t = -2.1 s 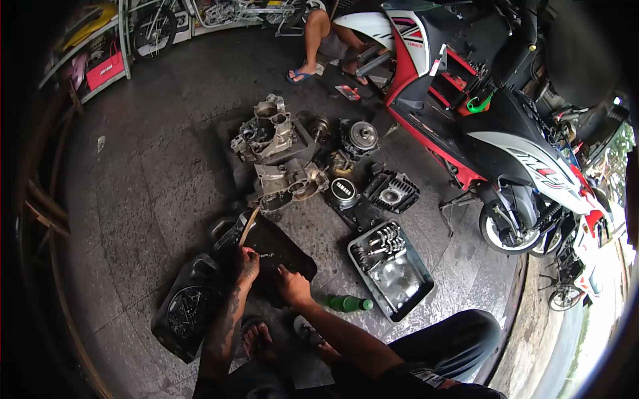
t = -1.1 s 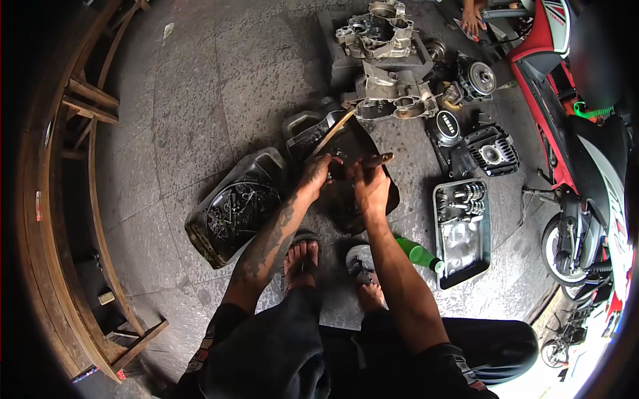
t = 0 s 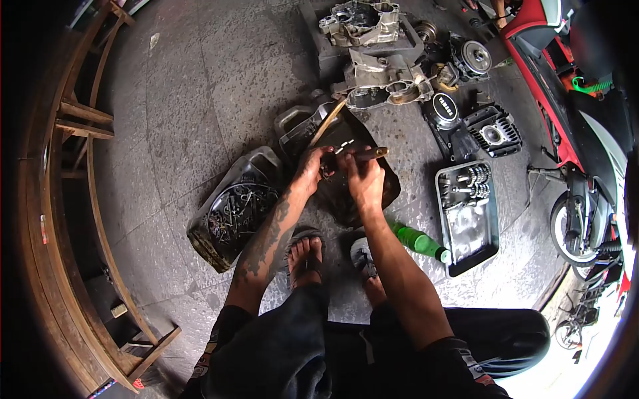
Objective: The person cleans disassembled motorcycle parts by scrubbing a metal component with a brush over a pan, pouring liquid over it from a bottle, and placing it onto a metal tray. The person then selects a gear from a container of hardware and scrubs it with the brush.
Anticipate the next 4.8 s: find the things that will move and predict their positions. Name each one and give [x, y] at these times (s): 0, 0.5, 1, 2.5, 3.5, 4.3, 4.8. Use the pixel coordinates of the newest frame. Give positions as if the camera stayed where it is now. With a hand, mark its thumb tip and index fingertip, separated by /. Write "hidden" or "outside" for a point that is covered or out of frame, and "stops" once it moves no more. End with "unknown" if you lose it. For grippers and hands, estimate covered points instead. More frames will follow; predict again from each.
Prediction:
small metal shaft: [326, 170] [325, 160] [324, 150] [317, 148] [324, 150] [322, 149] [328, 164]
right hand: [353, 155]/[356, 153] [356, 168]/[362, 163] [359, 167]/[363, 165] [353, 164]/[353, 162] [358, 163]/[362, 160] [347, 161]/[351, 160] [355, 152]/[355, 149]

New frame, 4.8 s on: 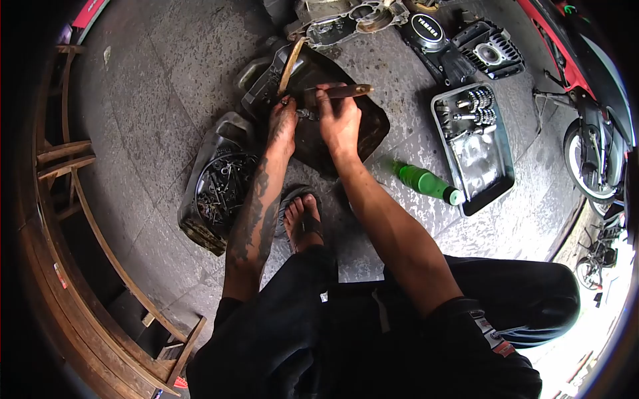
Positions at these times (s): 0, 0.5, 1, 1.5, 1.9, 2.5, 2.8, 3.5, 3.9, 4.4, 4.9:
small metal shaft: [302, 113] [300, 109] [291, 99] [293, 96] [294, 100] [294, 101] [296, 99] [297, 96] [297, 102] [296, 95] [303, 109]
brown-handled paintbrush: [341, 92] [332, 93] [349, 99] [347, 102] [349, 99] [343, 89] [346, 98] [349, 92] [345, 94] [338, 89] [333, 80]
left hand: [290, 99]/[296, 94] [293, 98]/[299, 93] [295, 94]/[300, 93] [298, 92]/[303, 105] [301, 95]/[303, 103] [299, 93]/[299, 95] [301, 96]/[302, 98] [298, 97]/[298, 94] [293, 94]/[301, 90] [292, 94]/[292, 93] [293, 97]/[292, 90]
right hand: [323, 92]/[323, 89] [321, 103]/[325, 98] [334, 109]/[338, 104] [336, 105]/[341, 95] [337, 110]/[344, 100] [328, 97]/[334, 89] [331, 103]/[336, 100] [335, 97]/[340, 96] [339, 97]/[345, 90] [326, 93]/[332, 90] [320, 83]/[323, 81]

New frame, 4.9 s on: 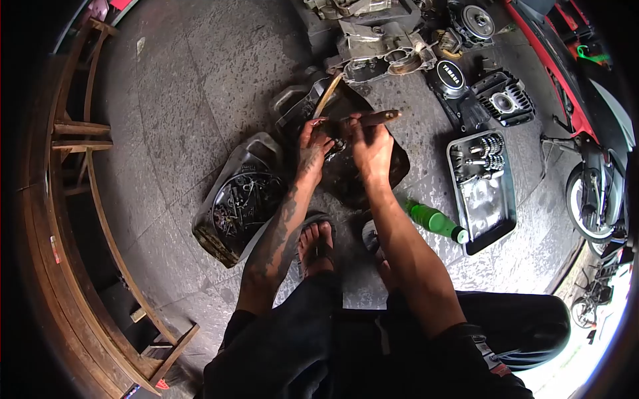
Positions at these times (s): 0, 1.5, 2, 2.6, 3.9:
small metal shaft: [333, 142] [325, 134] [324, 132] [322, 130] [331, 137]
brown-handled paintbrush: [367, 120] [367, 134] [374, 144] [369, 136] [371, 125]
left hand: [326, 129]/[326, 122] [317, 124]/[317, 123] [318, 125]/[315, 125] [317, 126]/[311, 125] [319, 123]/[309, 126]
right hand: [355, 120]/[357, 119] [352, 140]/[353, 139] [360, 140]/[362, 138] [349, 140]/[353, 137] [356, 128]/[364, 122]

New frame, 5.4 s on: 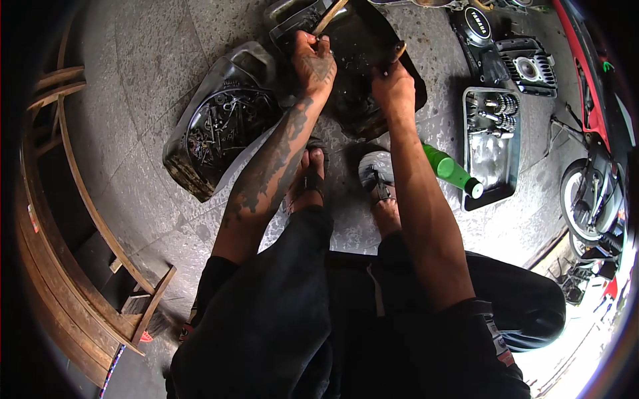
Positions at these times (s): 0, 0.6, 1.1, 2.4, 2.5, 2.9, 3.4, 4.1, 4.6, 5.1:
small metal shaft: [318, 40] [320, 40] [322, 42] [331, 45] [330, 46] [327, 48] [323, 46] [323, 41] [329, 39] [331, 38]
brown-handled paintbrush: [393, 56] [385, 50] [383, 61] [419, 69] [412, 66] [399, 69] [399, 65] [381, 53] [396, 62] [400, 56]
left hand: [328, 38]/[317, 42] [330, 40]/[318, 43] [329, 40]/[317, 43] [314, 35]/[316, 34] [311, 36]/[312, 35] [308, 35]/[308, 36] [309, 34]/[308, 33] [312, 31]/[314, 29] [312, 28]/[315, 29] [317, 32]/[318, 29]
right hand: [375, 66]/[383, 59] [370, 49]/[376, 45] [363, 69]/[369, 65] [411, 59]/[412, 55] [404, 59]/[403, 57] [392, 64]/[393, 62] [385, 58]/[386, 55] [376, 52]/[377, 48] [380, 63]/[383, 61] [386, 51]/[387, 50]

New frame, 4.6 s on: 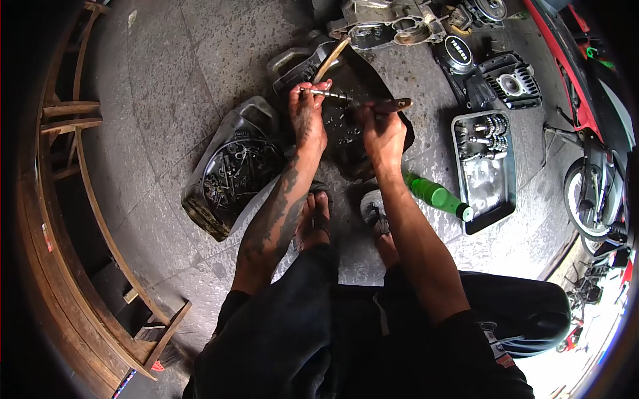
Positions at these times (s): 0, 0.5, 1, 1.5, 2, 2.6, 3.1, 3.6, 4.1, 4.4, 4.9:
small metal shaft: [323, 93] [324, 91] [332, 89] [330, 79] [330, 73] [342, 95] [358, 93] [362, 92] [359, 105] [359, 105] [354, 101]
brown-handled paintbrush: [383, 107] [385, 101] [376, 104] [387, 121] [397, 137] stops
green plastic bottle: [439, 197] [439, 197] [439, 197] [439, 197] [439, 197] [455, 182] [447, 127] [439, 116] [439, 123] [436, 125] [440, 136]
left hand: [307, 84]/[310, 85] [312, 87]/[312, 84] [314, 82]/[318, 78] [312, 67]/[313, 59] [312, 60]/[313, 54] [329, 77]/[331, 72] [354, 81]/[369, 79] [361, 89]/[369, 83] [352, 84]/[358, 76] [349, 82]/[356, 75] [342, 79]/[350, 72]
right hand: [368, 111]/[370, 108] [370, 101]/[372, 99] [366, 108]/[371, 104] [443, 119]/[460, 106] [494, 201]/[494, 182] [443, 207]/[463, 180] [455, 164]/[467, 115] [451, 153]/[462, 106] [454, 154]/[463, 110] [449, 155]/[460, 112] [452, 162]/[465, 128]

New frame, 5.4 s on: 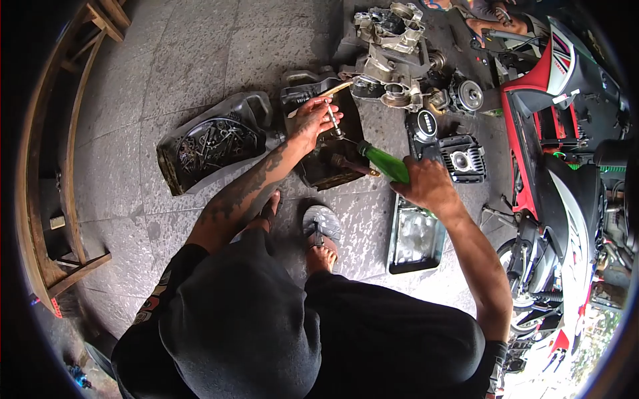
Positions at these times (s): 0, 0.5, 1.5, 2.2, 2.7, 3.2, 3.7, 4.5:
green plastic bottle: [390, 166] [392, 164] [388, 164] [392, 168] [390, 166] [387, 162] [388, 154] [395, 145]
left hand: [330, 103]/[332, 101] [326, 104]/[324, 102] [328, 106]/[319, 104] [325, 105]/[316, 103] [324, 105]/[314, 105] [326, 107]/[317, 108] [330, 110]/[330, 108] [343, 112]/[348, 110]
right hand: [398, 186]/[411, 167] [398, 184]/[412, 165] [394, 184]/[408, 166] [396, 187]/[409, 168] [396, 184]/[409, 168] [393, 181]/[406, 161] [394, 171]/[406, 154] [398, 164]/[415, 146]

